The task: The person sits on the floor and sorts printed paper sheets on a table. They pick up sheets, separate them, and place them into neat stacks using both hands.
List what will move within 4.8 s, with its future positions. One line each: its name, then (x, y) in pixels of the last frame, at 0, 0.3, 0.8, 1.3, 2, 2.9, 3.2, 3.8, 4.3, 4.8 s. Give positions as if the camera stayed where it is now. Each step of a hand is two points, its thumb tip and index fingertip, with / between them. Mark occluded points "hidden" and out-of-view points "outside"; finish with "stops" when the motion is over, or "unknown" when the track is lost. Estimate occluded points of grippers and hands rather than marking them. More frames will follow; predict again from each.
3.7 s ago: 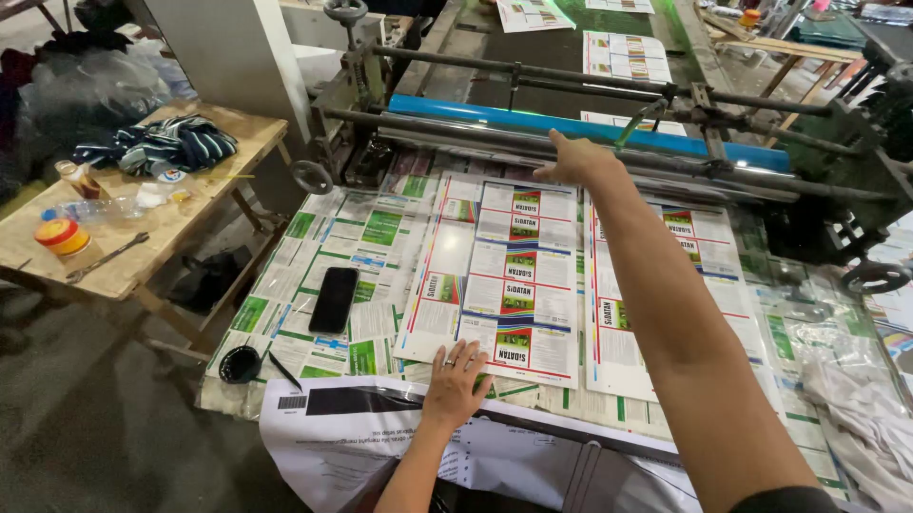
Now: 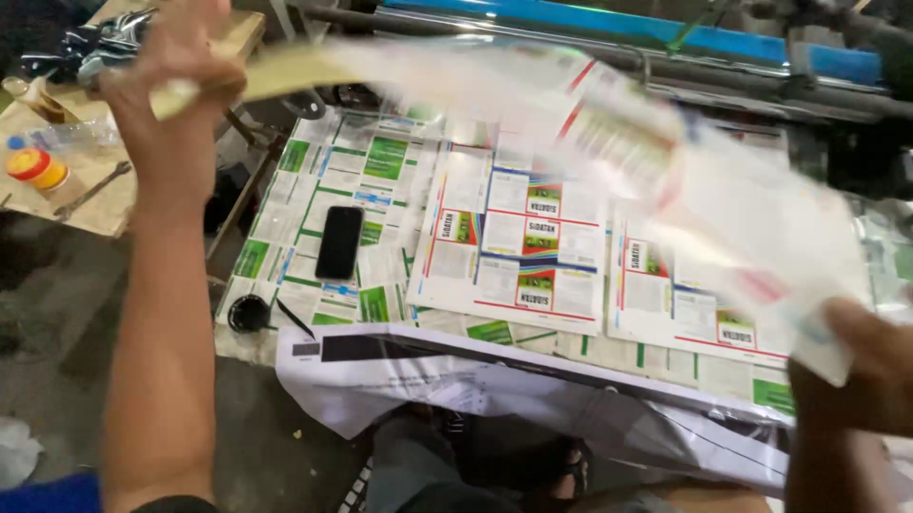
printed label sheet: (585, 143) (561, 301) (561, 313) (572, 389) (570, 460) (559, 419) (535, 364) (548, 329) (551, 292) (562, 257)
left hand: (227, 60)/(207, 59) (305, 242)/(315, 239) (374, 426)/(390, 401) (569, 470)/(583, 449) (440, 445)/(451, 445) (383, 396)/(398, 390) (441, 430)/(445, 419) (436, 372)/(437, 352) (444, 351)/(433, 325) (471, 383)/(466, 360)

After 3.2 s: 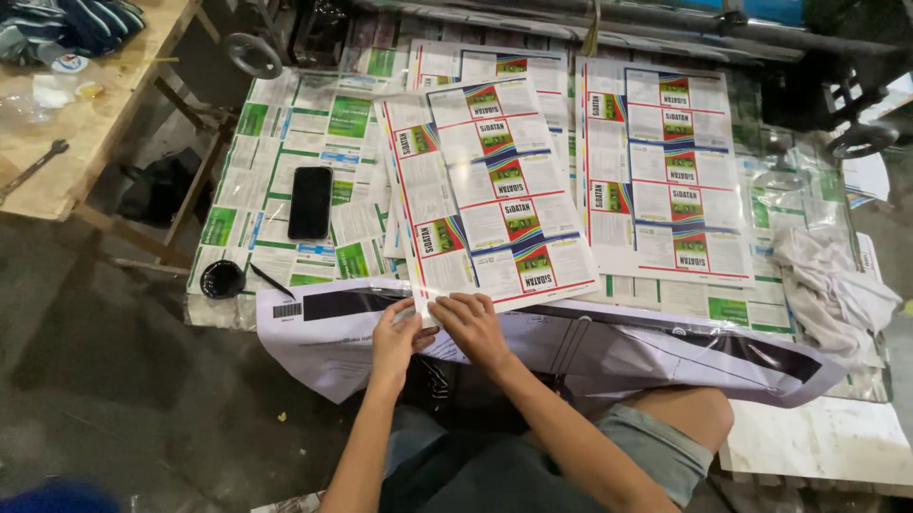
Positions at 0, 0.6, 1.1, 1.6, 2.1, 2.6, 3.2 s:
printed label sheet: (485, 192) (496, 162) (496, 128) (505, 103) (581, 112) (581, 112) hidden
printed label sheet: (492, 63) (492, 63) (492, 63) (492, 63) (492, 63) (499, 195) (522, 162)
left hand: (413, 312)/(416, 304) (399, 262)/(399, 244) (404, 238)/(389, 214) (435, 264)/(427, 242) (448, 280)/(436, 254) (442, 266)/(438, 242) (449, 276)/(450, 260)
right hand: (448, 323)/(434, 304) (520, 287)/(506, 268) (507, 240)/(501, 225) (492, 214)/(499, 181) (643, 304)/(661, 272) (662, 285)/(667, 257) (682, 288)/(670, 265)

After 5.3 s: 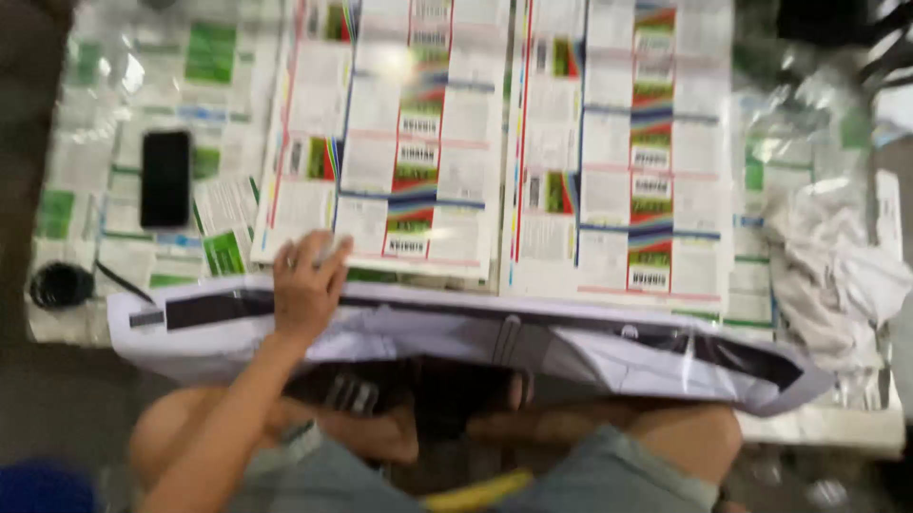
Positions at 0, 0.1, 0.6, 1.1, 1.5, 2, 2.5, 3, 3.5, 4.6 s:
printed label sheet: (388, 121) (389, 163) (367, 134) (363, 137) outside stops
printed label sheet: hidden hidden hidden (321, 410) (321, 410) (321, 410) (332, 324) (329, 319) (362, 306) (344, 224)
printed label sheet: (625, 143) (625, 143) (637, 191) (627, 225) (637, 220) (646, 207) (634, 160) outside stops
printed label sheet: hidden hidden hidden hidden hidden hidden hidden (621, 243) (633, 219) (645, 204)
left hand: (347, 275)/(353, 250) (350, 271)/(355, 249) (363, 213)/(365, 192) (369, 201)/(367, 177) (376, 262)/(363, 228) (382, 296)/(374, 271) (376, 291)/(375, 272) (359, 282)/(359, 274) (360, 271)/(355, 261) (362, 253)/(368, 240)
right hand: (764, 461)/(775, 445) (728, 399)/(741, 383) (605, 297)/(600, 253) (647, 316)/(641, 304) (613, 312)/(612, 299) (583, 295)/(600, 250) (582, 259)/(602, 212) (574, 306)/(595, 239) (619, 293)/(603, 278) (610, 299)/(613, 288)

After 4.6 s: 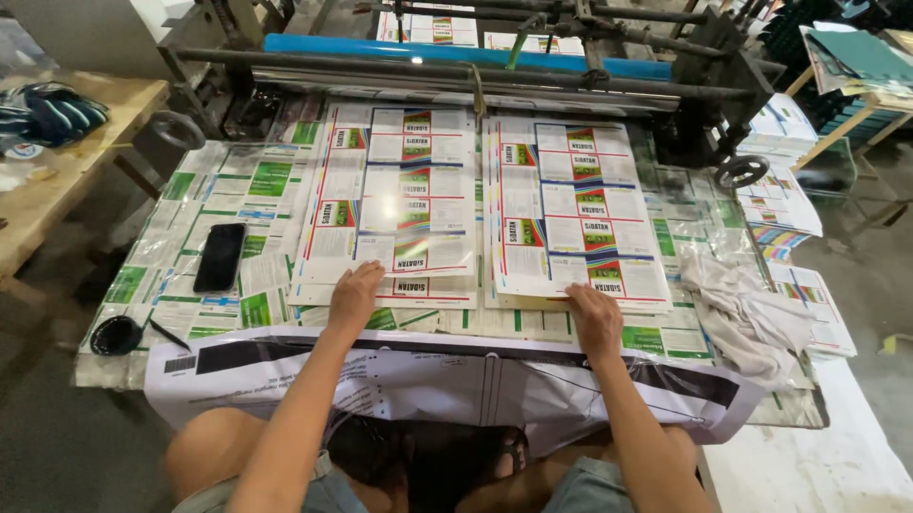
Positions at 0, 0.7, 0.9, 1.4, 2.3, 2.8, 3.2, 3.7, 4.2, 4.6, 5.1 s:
printed label sheet: (392, 192) (402, 154) (394, 142) outside stops
printed label sheet: hidden (385, 254) (385, 254) (385, 254) (383, 212) (386, 205) (389, 205) (388, 201) (396, 196) (404, 188) (403, 171)
printed label sheet: (573, 209) (567, 195) (565, 190) (551, 213) (561, 192) (557, 143) outside stops
printed label sheet: hidden hidden hidden hidden hidden (573, 261) (573, 261) (569, 219) (581, 201) stops
left hand: (379, 279)/(383, 271) (387, 244)/(391, 233) (394, 244)/(396, 222) (389, 315)/(384, 295) (378, 317)/(385, 300) (381, 314)/(385, 298) (384, 305)/(384, 295) (380, 300)/(380, 294) (381, 286)/(382, 275) (387, 285)/(389, 276) (392, 256)/(393, 249)
right hand: (571, 301)/(571, 291) (573, 297)/(568, 280) (575, 296)/(569, 278) (566, 308)/(564, 284) (540, 298)/(552, 263) (532, 282)/(548, 245) (557, 321)/(552, 285) (563, 288)/(571, 288) (573, 281)/(574, 277) (571, 304)/(568, 288) (572, 302)/(572, 285)

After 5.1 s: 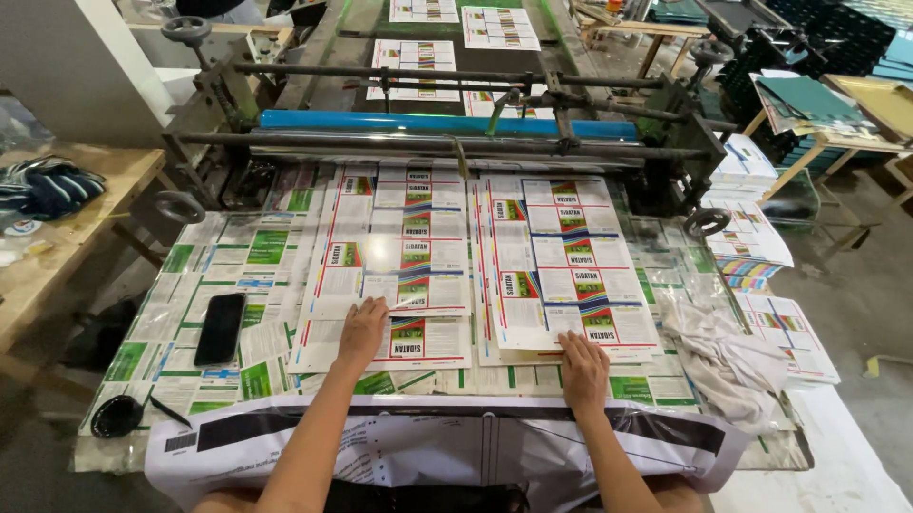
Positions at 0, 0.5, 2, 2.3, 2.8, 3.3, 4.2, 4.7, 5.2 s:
printed label sheet: (392, 239) (392, 113) stops
printed label sheet: (388, 343) (388, 343) (382, 263) (386, 272) (375, 280) (374, 271) (400, 225) (390, 114) (390, 114)
printed label sheet: hidden hidden hidden hidden hidden hidden (386, 327) (387, 302) (385, 280)
printed label sheet: (562, 261) (548, 264) (539, 230) (478, 114) stops
printed label sheet: hidden hidden (556, 317) (558, 298) (559, 281) (551, 266) (552, 255) (550, 254) (548, 241)
left hand: (385, 315)/(386, 308) (398, 346)/(386, 319) (358, 336)/(357, 336) (377, 365)/(373, 360) (371, 363)/(365, 359) (369, 352)/(379, 333) (401, 323)/(392, 296) (390, 363)/(390, 344) (376, 367)/(379, 354)
right hand: (564, 351)/(562, 334) (569, 335)/(567, 319) (544, 369)/(541, 316) (551, 359)/(544, 332) (551, 360)/(556, 355) (555, 352)/(549, 343) (570, 335)/(562, 321) (560, 345)/(551, 325) (557, 325)/(550, 307)

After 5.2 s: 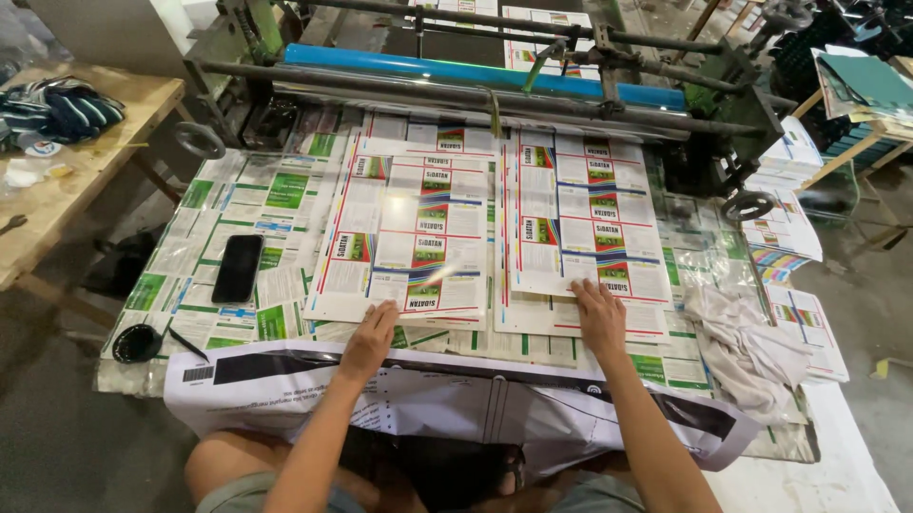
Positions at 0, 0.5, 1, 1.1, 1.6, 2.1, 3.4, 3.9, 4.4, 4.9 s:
printed label sheet: (407, 238) (407, 225) (412, 217) (413, 225) (413, 209) (413, 189) (441, 55) stops
printed label sheet: hidden hidden hidden hidden (402, 307) (402, 307) (410, 238) (405, 229) (404, 224) (406, 221)
printed label sheet: (585, 214) (585, 200) (554, 55) stops
printed label sheet: hidden (588, 292) (588, 292) (588, 292) (590, 263) (589, 241) (584, 248) (579, 214) (580, 197) (577, 176)
printed label sheet: hidden hidden hidden hidden hidden hidden hidden (587, 313) (587, 313) (590, 278)
left hand: (391, 325)/(395, 312) (392, 322)/(394, 312) (395, 314)/(396, 307) (396, 316)/(397, 311) (395, 296)/(397, 289) (399, 267)/(401, 259) (402, 329)/(406, 316) (397, 326)/(400, 307) (388, 303)/(389, 295) (394, 307)/(396, 301)
right hand: (578, 302)/(572, 282) (578, 281)/(572, 257) (574, 338)/(566, 310) (578, 337)/(568, 314) (589, 339)/(585, 325) (587, 337)/(584, 318) (583, 342)/(578, 326) (581, 297)/(576, 280) (558, 336)/(561, 296) (581, 332)/(573, 322)

